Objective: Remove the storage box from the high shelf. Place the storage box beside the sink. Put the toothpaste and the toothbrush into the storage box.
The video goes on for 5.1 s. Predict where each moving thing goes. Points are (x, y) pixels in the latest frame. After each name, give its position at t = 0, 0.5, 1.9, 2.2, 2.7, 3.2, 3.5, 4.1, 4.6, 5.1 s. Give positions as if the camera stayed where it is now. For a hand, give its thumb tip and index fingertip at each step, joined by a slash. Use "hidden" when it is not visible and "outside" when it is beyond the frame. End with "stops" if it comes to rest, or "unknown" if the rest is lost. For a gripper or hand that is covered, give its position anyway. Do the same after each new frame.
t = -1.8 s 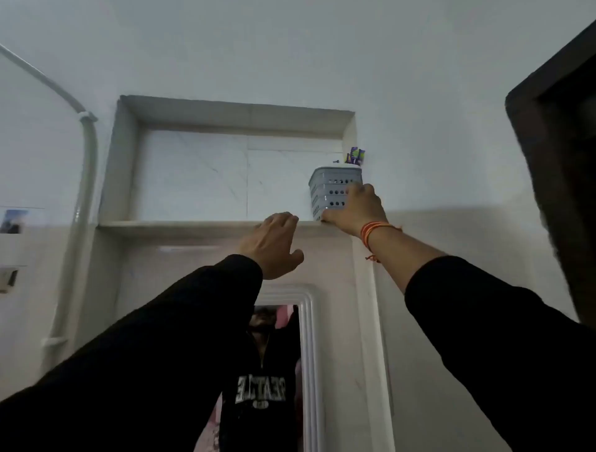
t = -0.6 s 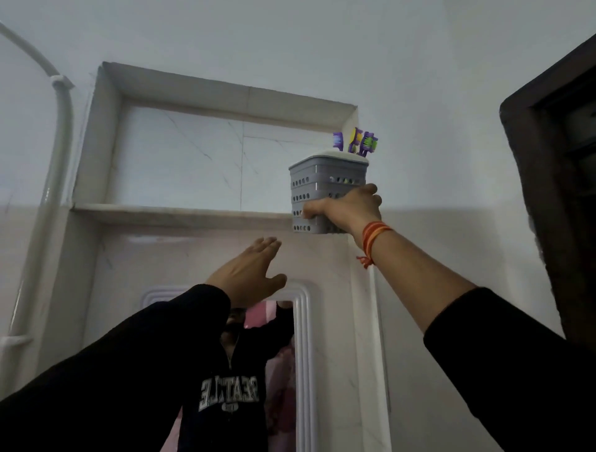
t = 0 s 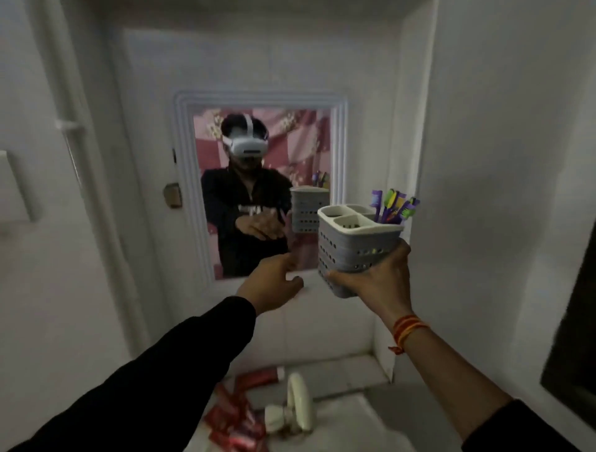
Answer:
grey perforated storage box: (359, 248) (353, 370) (341, 403) (341, 407) (341, 403) stops
small red toothpaste tube: hidden hidden (332, 340) (352, 368) (347, 374) (343, 380) (343, 380) (343, 380) hidden hidden
red toothpaste tube with white cap: (258, 378) (258, 378) (258, 378) (258, 378) (258, 378) (273, 374) (287, 370) (342, 343) (350, 373) (354, 373)
left hand: (301, 279)/(299, 269) (289, 369)/(293, 364) (338, 330)/(332, 324) (353, 360)/(348, 359) (291, 365)/(293, 365) (262, 378)/(265, 370) (278, 377)/(281, 360) (338, 344)/(340, 327) (348, 362)/(351, 356) (276, 364)/(278, 361)
right hand: (327, 273)/(383, 235) (329, 408)/(372, 371) (350, 445)/(350, 409) (344, 443)/(347, 406) (345, 447)/(349, 408) (342, 444)/(347, 411) (343, 442)/(347, 410) (344, 441)/(349, 407) (344, 439)/(351, 401) (343, 440)/(348, 402)

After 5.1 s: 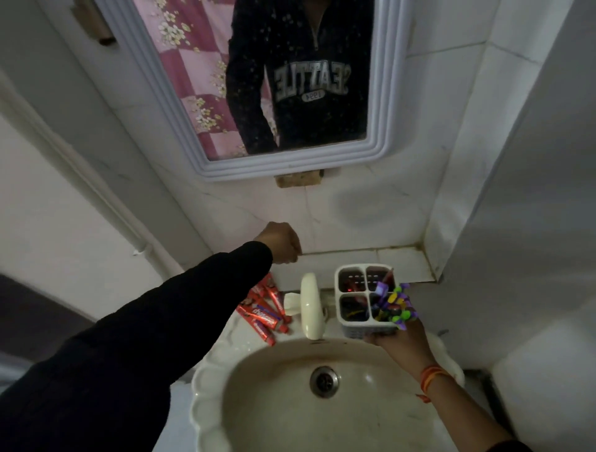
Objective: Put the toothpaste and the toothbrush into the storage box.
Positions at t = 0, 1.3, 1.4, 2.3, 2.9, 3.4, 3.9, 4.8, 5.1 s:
slim red toothpaste tube: (277, 300) (338, 243) (345, 265) (356, 286) stops
small red toothpaste tube: (245, 263) (245, 263) (247, 266) (257, 288) (293, 262) (344, 276) hidden hidden hidden
wide red Closeup toothpaste tube: (265, 316) (265, 316) (265, 316) (265, 316) (265, 316) (265, 316) (265, 316) (268, 300) (267, 261)
left hand: (293, 258)/(297, 254) (334, 235)/(340, 221) (343, 249)/(347, 241) (249, 293)/(253, 284) (293, 265)/(296, 258) (353, 263)/(355, 259) (302, 262)/(307, 262) (258, 287)/(267, 287) (272, 249)/(280, 238)
right hand: (362, 337)/(375, 301) (363, 339)/(374, 306) (363, 341)/(374, 307) (360, 338)/(369, 307) (364, 339)/(370, 313) (362, 340)/(373, 314) (361, 335)/(372, 306) (361, 337)/(370, 306) (361, 338)/(369, 310)

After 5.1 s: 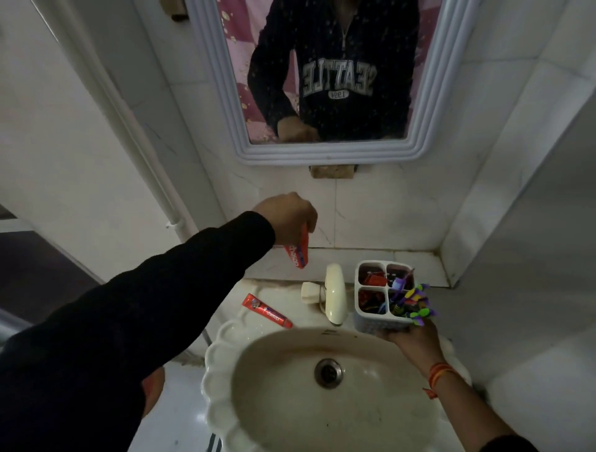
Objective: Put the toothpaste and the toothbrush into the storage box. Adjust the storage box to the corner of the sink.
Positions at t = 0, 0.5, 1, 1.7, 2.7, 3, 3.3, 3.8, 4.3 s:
grey perforated storage box: (385, 295) (383, 299) (383, 299) (384, 296) (383, 297) (382, 299) (381, 300) (384, 297) (420, 265)
wide red Closeup toothpaste tube: (298, 245) (376, 281) (374, 301) stops
slim red Closeup toothpaste tube: (267, 311) (267, 311) (267, 311) (267, 311) (342, 235) (378, 284) (378, 293) hidden hidden
left hand: (301, 235)/(308, 226) (377, 258)/(386, 252) (375, 293)/(381, 288) (273, 304)/(284, 296) (340, 222)/(343, 211) (382, 269)/(382, 266) (374, 283)/(374, 278) (392, 243)/(365, 259) (407, 217)/(406, 235)
right hand: (376, 331)/(385, 306) (377, 335)/(389, 308) (377, 334)/(388, 308) (376, 333)/(388, 307) (377, 333)/(388, 309) (376, 334)/(388, 307) (375, 333)/(390, 306) (381, 330)/(397, 310) (421, 294)/(434, 276)

